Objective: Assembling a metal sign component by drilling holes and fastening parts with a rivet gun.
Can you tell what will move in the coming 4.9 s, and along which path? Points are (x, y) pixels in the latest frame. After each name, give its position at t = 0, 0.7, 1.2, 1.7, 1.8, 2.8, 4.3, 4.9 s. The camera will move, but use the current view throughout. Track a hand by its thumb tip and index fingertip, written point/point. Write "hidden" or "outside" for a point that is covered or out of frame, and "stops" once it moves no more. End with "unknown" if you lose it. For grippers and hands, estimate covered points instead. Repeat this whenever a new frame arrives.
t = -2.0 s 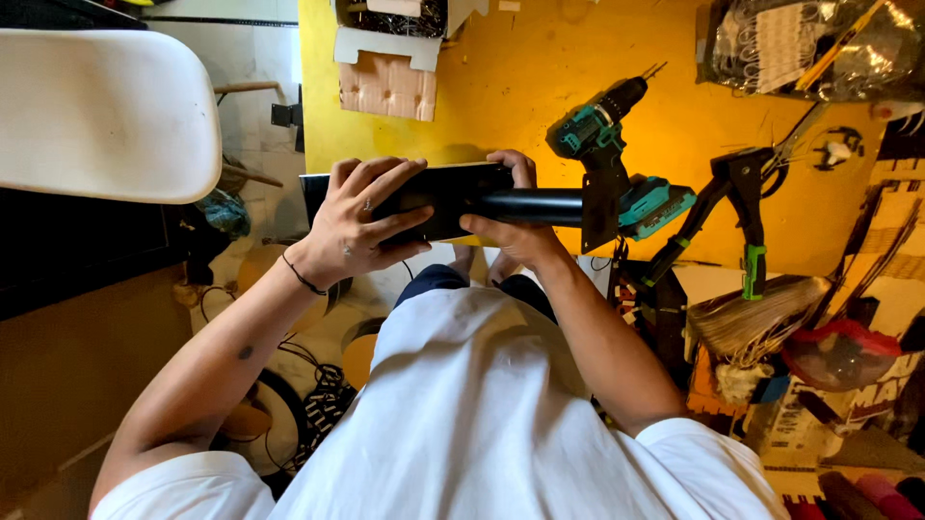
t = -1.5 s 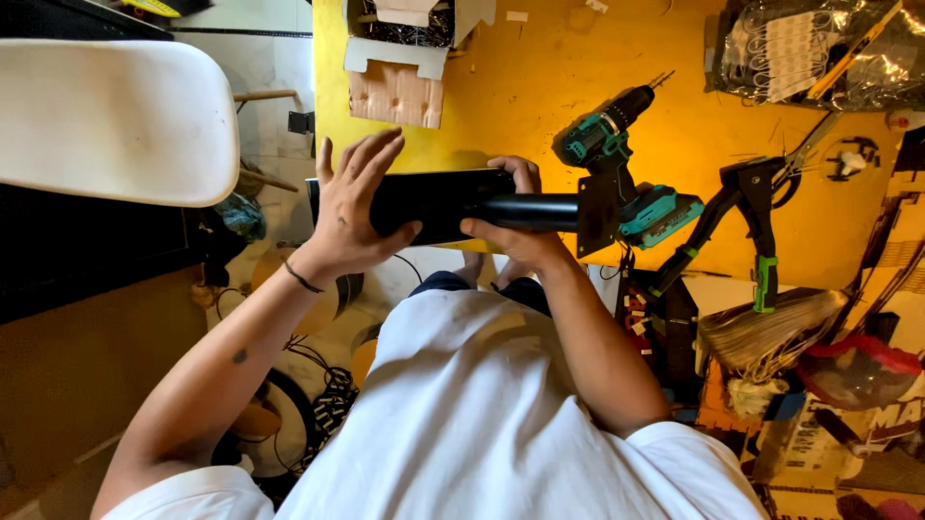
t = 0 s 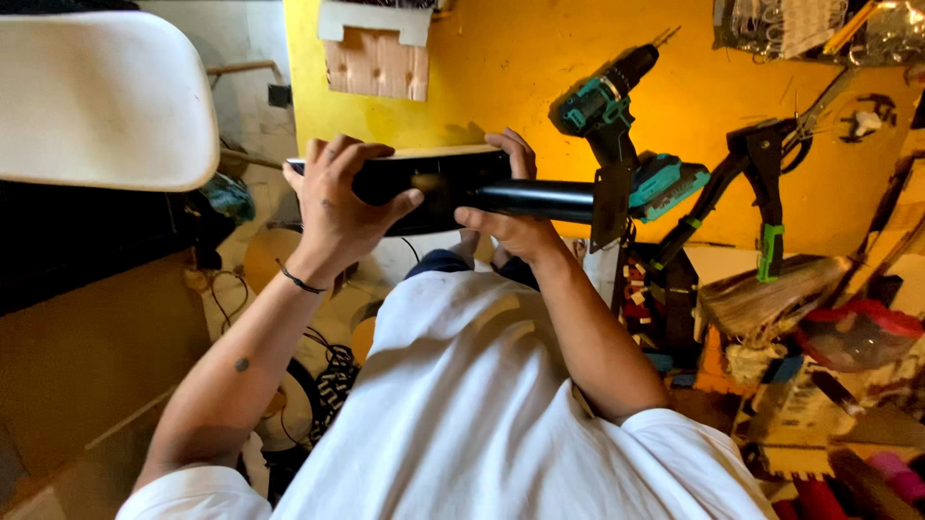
teal and black cordless drill: (611, 133) (611, 133) (617, 125) (731, 284) (739, 320) (584, 298) stops
right hand: (453, 219)/(490, 144) (498, 230)/(538, 132) (611, 126)/(643, 93) (694, 272)/(732, 241) (713, 309)/(743, 278) (586, 312)/(578, 311) (585, 313)/(570, 299) (586, 307)/(570, 287)

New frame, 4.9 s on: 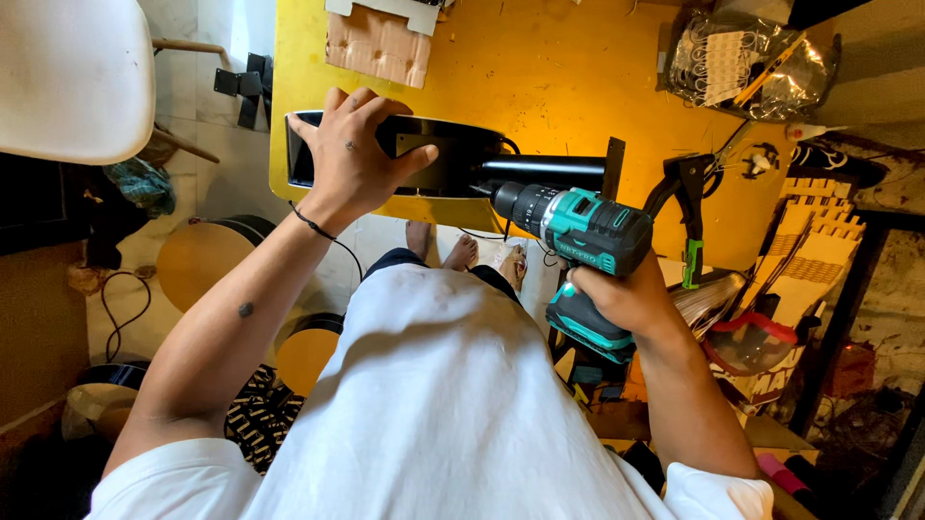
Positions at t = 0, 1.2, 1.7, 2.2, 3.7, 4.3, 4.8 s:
black round metal sign with mounting tube: (441, 159) (445, 170) (433, 162) (436, 160) (376, 143) (387, 144) (454, 158)
teal and black cordless drill: (588, 251) (574, 264) (734, 335) (615, 131) (576, 113) stops
left hand: (438, 149)/(408, 119) (436, 160)/(411, 125) (423, 153)/(400, 122) (424, 157)/(404, 120) (434, 148)/(410, 114) (447, 149)/(419, 120) (471, 154)/(438, 124)
right hand: (582, 272)/(567, 255) (555, 275)/(547, 256) (661, 338)/(670, 318) (602, 142)/(623, 113) outside outside outside

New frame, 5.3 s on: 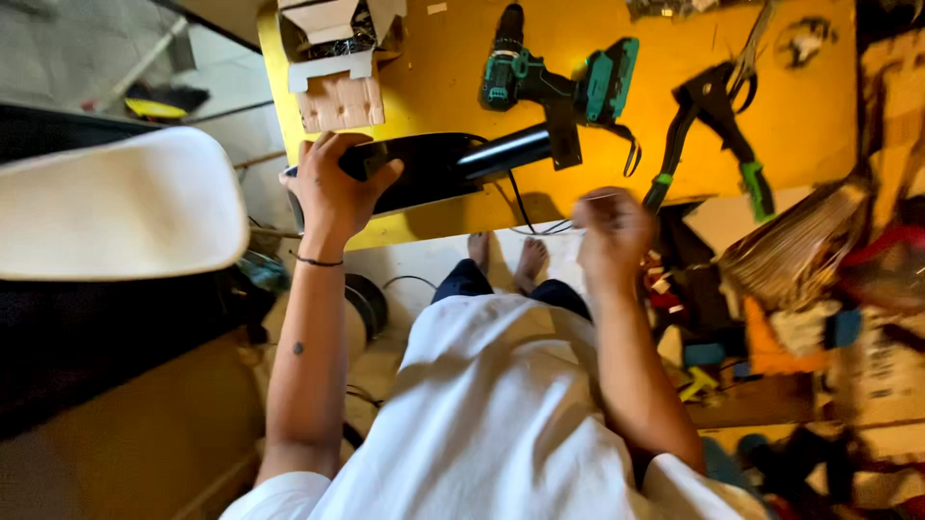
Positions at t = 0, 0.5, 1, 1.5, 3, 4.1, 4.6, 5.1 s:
black round metal sign with mounting tube: (423, 169) (421, 169) (424, 169) (422, 171) (412, 179) stops
black rivet gun with green grips: (708, 130) (708, 130) (708, 130) (708, 130) (656, 290) (538, 238) (524, 247) (532, 237)
small metal rivet: (446, 81) (465, 186) (460, 184) (451, 192) hidden hidden hidden hidden
right hand: (587, 199)/(591, 202) (452, 190)/(455, 182) (450, 183)/(448, 182) (447, 195)/(440, 184) (651, 312)/(639, 250) (564, 285)/(512, 220) (532, 293)/(511, 260) (527, 261)/(526, 245)

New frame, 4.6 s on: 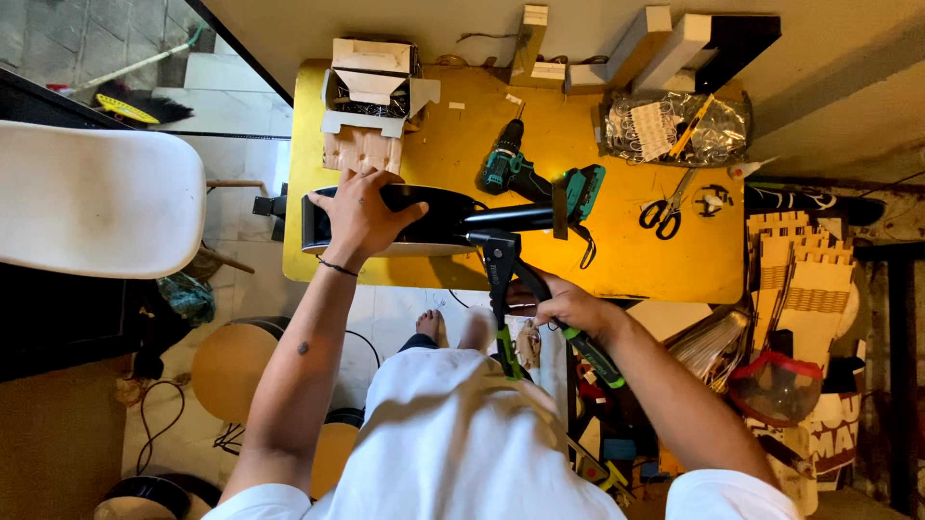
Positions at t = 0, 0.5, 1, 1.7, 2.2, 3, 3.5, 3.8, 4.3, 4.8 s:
right hand: (527, 328)/(513, 297) (512, 310)/(512, 297) (474, 300)/(480, 301) (499, 301)/(494, 292) (472, 288)/(480, 293) (494, 297)/(499, 293) (489, 286)/(492, 286) (493, 274)/(492, 274) (489, 289)/(485, 288) (488, 289)/(485, 290)

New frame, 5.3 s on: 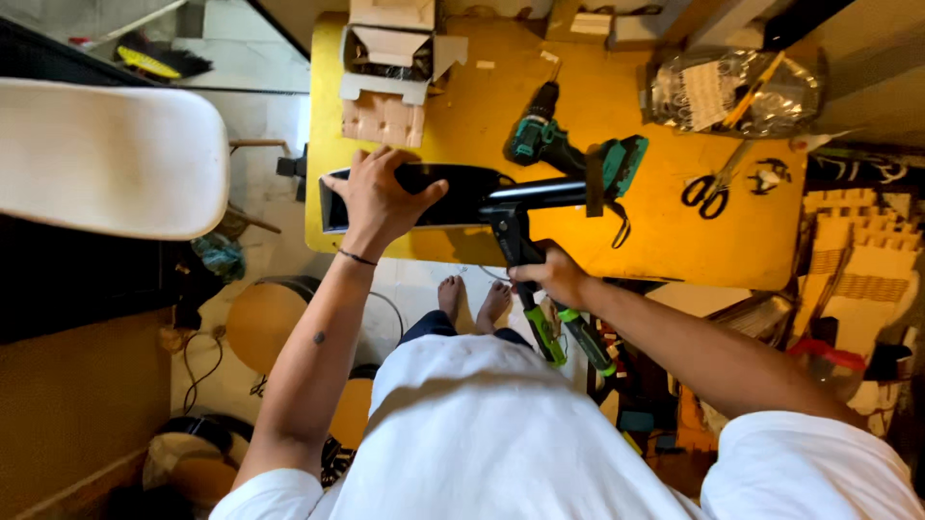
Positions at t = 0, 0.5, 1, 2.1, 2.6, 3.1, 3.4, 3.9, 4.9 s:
black round metal sign with mounting tube: (449, 196) (443, 194) (433, 188) (434, 198) (424, 199) (419, 201) (426, 202) (441, 210) (409, 212)
black rivet gun with green grips: (535, 279) (537, 274) (593, 325) (679, 210) stops
left hand: (442, 187)/(416, 167) (440, 183)/(415, 165) (425, 184)/(396, 163) (396, 190)/(374, 167) (393, 188)/(372, 165) (389, 189)/(370, 166) (394, 190)/(374, 169) (407, 198)/(388, 172) (417, 224)/(365, 154)
right hand: (507, 267)/(509, 271) (506, 269)/(507, 270) (553, 341)/(558, 334) (647, 194)/(705, 194) (431, 270)/(427, 221) (458, 264)/(457, 222) (434, 295)/(425, 278) (497, 188)/(508, 163) (427, 204)/(408, 177)

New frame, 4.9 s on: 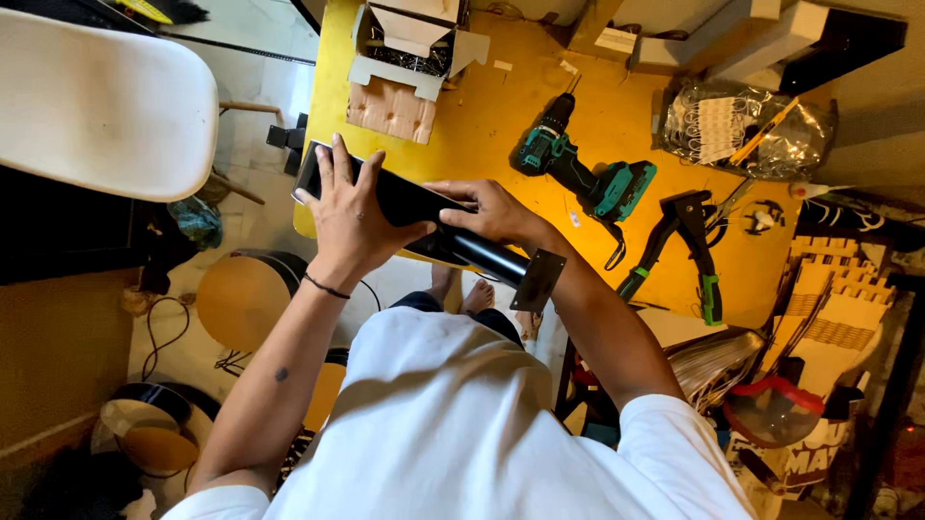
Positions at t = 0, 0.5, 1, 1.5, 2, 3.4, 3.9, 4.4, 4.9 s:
black round metal sign with mounting tube: (419, 220) (411, 213) (405, 214) (401, 215) (391, 209) stops
teal and black cordless drill: (571, 170) (571, 170) (566, 161) (601, 152) (548, 181) (544, 176) stops
left hand: (427, 235)/(383, 155) (417, 217)/(374, 157) stops
right hand: (438, 213)/(422, 182) (424, 212)/(416, 183) (553, 189)/(575, 138) (588, 172)/(593, 147) (546, 201)/(516, 180) (535, 200)/(507, 178) stops

